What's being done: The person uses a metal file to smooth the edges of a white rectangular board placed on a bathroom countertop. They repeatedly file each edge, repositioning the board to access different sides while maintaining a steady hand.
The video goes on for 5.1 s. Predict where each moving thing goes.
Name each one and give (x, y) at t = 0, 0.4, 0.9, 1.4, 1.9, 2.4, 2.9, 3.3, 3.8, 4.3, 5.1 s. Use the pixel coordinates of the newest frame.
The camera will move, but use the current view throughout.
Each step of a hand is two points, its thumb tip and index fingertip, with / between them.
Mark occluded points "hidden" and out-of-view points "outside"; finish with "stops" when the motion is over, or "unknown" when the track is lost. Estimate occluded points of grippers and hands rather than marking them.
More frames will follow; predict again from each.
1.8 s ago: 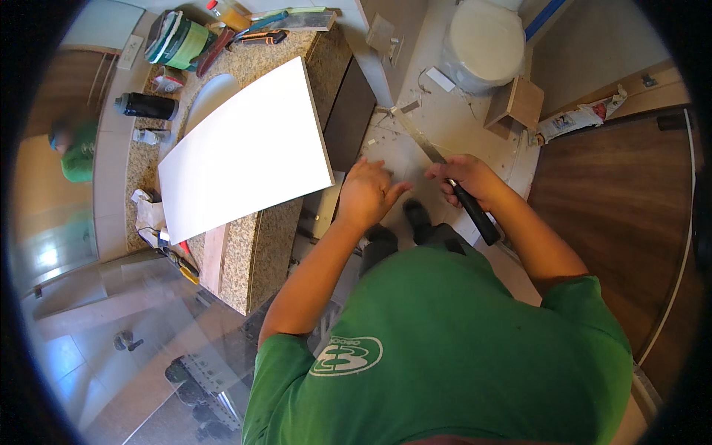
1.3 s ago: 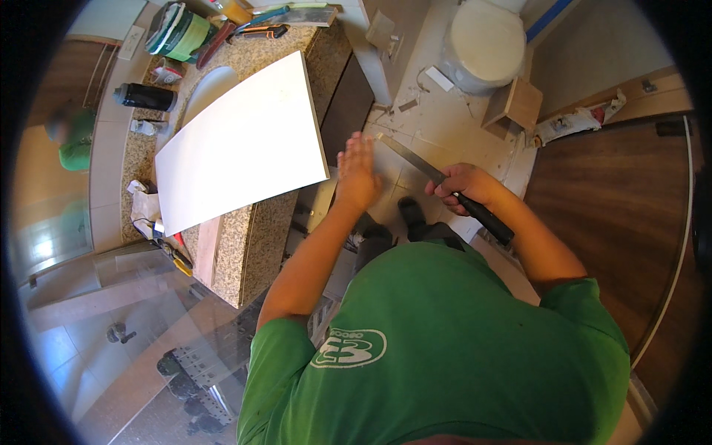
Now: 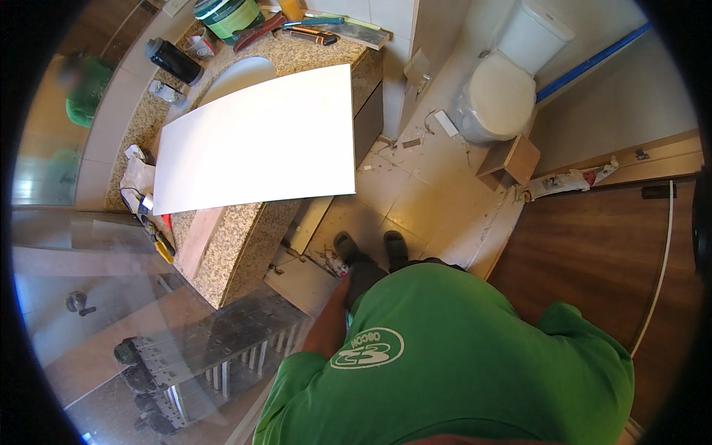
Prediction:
metal file with black handle: hidden (487, 230) (458, 215) (391, 124) (375, 117) (392, 117) (421, 113) (440, 131) (432, 124) (424, 151) (406, 114)
left hand: (352, 266)/(357, 274) (376, 259)/(372, 256) (347, 268)/(355, 274) (283, 111)/(256, 102) (280, 115)/(252, 103) (275, 116)/(250, 105) (379, 93)/(368, 81) (443, 130)/(437, 121) (425, 137)/(421, 141) (364, 98)/(378, 115) (305, 122)/(281, 99)
right hand: (475, 283)/(478, 287) (478, 245)/(478, 246) (449, 219)/(452, 227) (406, 145)/(399, 119) (397, 136)/(384, 117) (404, 134)/(404, 132) (442, 136)/(445, 131) (456, 143)/(455, 146) (449, 143)/(447, 144) (444, 170)/(448, 177) (443, 142)/(430, 118)

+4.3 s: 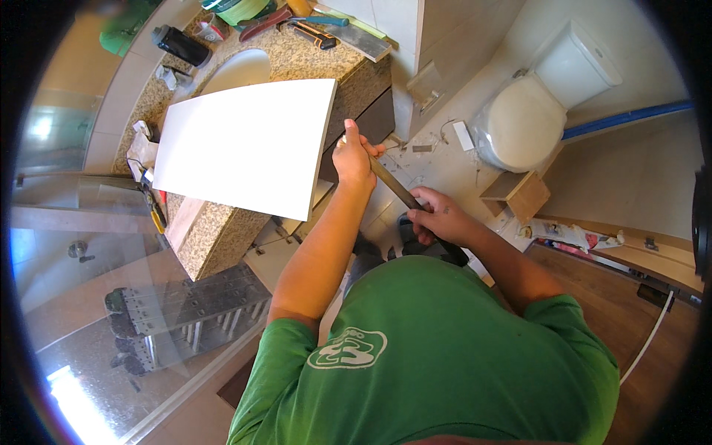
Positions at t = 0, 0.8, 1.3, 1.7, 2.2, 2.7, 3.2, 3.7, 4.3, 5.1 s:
metal file with black handle: (395, 187) (383, 145) (369, 136) (358, 154) (335, 111) (336, 117) (340, 122) (336, 133) (337, 138) (334, 88)
left hand: (344, 119)/(357, 137) (282, 136)/(260, 111) (273, 119)/(243, 110) unknown
right hand: (409, 212)/(415, 218) (415, 183)/(407, 154) (398, 177)/(387, 152) (395, 194)/(381, 166) (372, 148)/(355, 121) (369, 154)/(354, 129) (379, 161)/(362, 135) (375, 171)/(358, 149) (378, 177)/(359, 153) (368, 126)/(356, 105)

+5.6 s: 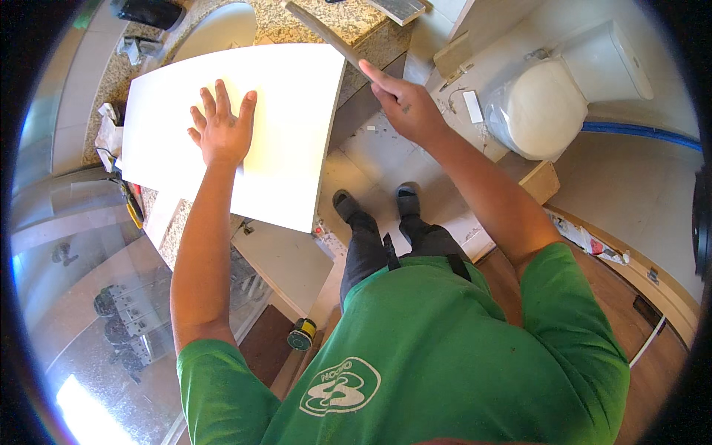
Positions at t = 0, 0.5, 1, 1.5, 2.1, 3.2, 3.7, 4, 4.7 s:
metal file with black handle: (339, 46) (363, 92) (358, 74) (351, 87) (333, 32) (435, 126) (437, 141) (445, 150) (389, 165)
white rectangular board: hidden hidden hidden hidden hidden (229, 124) (226, 134) (226, 154) (230, 167)
right hand: (378, 91)/(366, 62) (401, 145)/(391, 115) (390, 115)/(382, 87) (391, 127)/(378, 99) (376, 82)/(363, 52) (452, 184)/(449, 158) (456, 205)/(453, 178) (456, 202)/(453, 178) (422, 216)/(415, 182)

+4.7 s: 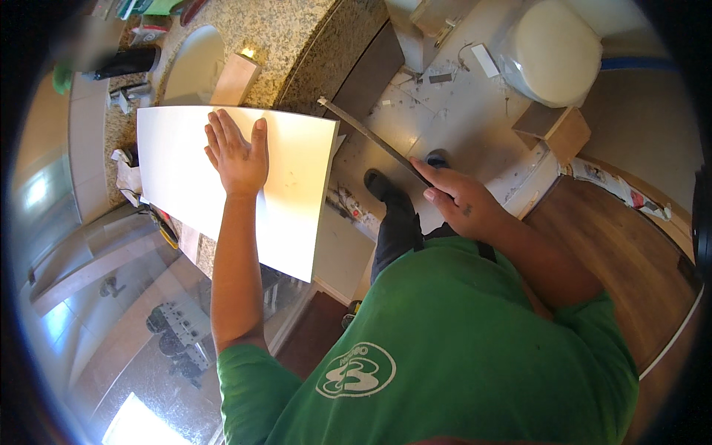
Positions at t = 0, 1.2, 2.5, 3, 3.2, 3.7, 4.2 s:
metal file with black handle: (384, 146) (378, 156) (366, 138) (366, 139) (336, 123) (344, 94) (330, 73)
right hand: (430, 193)/(416, 158) (439, 205)/(414, 161) (419, 195)/(397, 152) (418, 192)/(397, 151) (386, 171)/(366, 134) (364, 149)/(352, 137) (342, 131)/(334, 128)

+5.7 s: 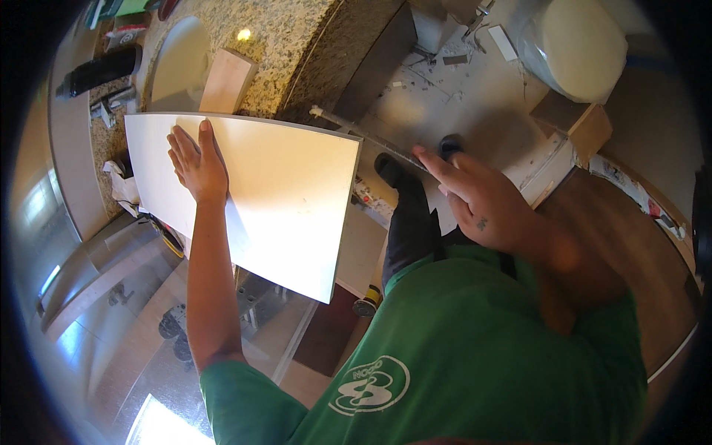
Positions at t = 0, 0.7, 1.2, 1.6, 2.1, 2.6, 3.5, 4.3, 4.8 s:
metal file with black handle: (384, 142) (388, 138) (381, 150) (386, 110) (366, 87) (340, 98) (357, 140) (358, 147) (383, 102)
right hand: (443, 194)/(421, 150) (446, 191)/(420, 146) (442, 200)/(412, 153) (416, 156)/(402, 117) (366, 154)/(357, 147) (360, 152)/(354, 141) (418, 181)/(389, 144) (422, 187)/(389, 143) (389, 161)/(380, 132)

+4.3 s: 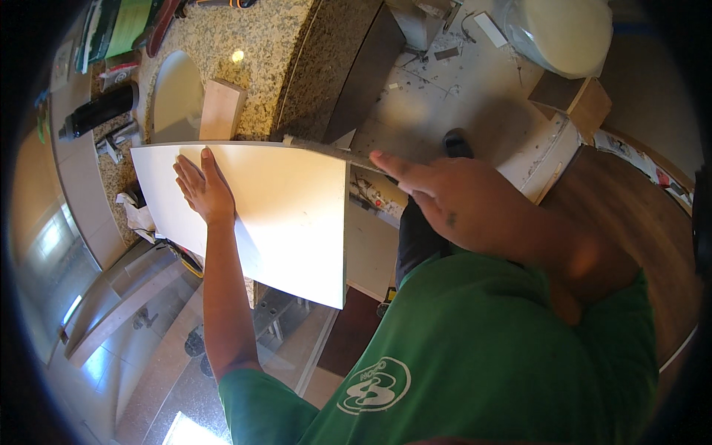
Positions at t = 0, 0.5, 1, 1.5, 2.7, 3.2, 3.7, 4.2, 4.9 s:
metal file with black handle: (347, 157) (369, 110) (356, 117) (348, 114) (351, 146) (331, 147) (343, 147) (378, 125) (330, 127)
right hand: (415, 188)/(376, 150) (381, 166)/(371, 139) (380, 180)/(366, 169) (374, 168)/(362, 158) (390, 155)/(393, 163) (374, 152)/(386, 165) (372, 151)/(391, 167) (399, 134)/(405, 153) (346, 181)/(356, 177)

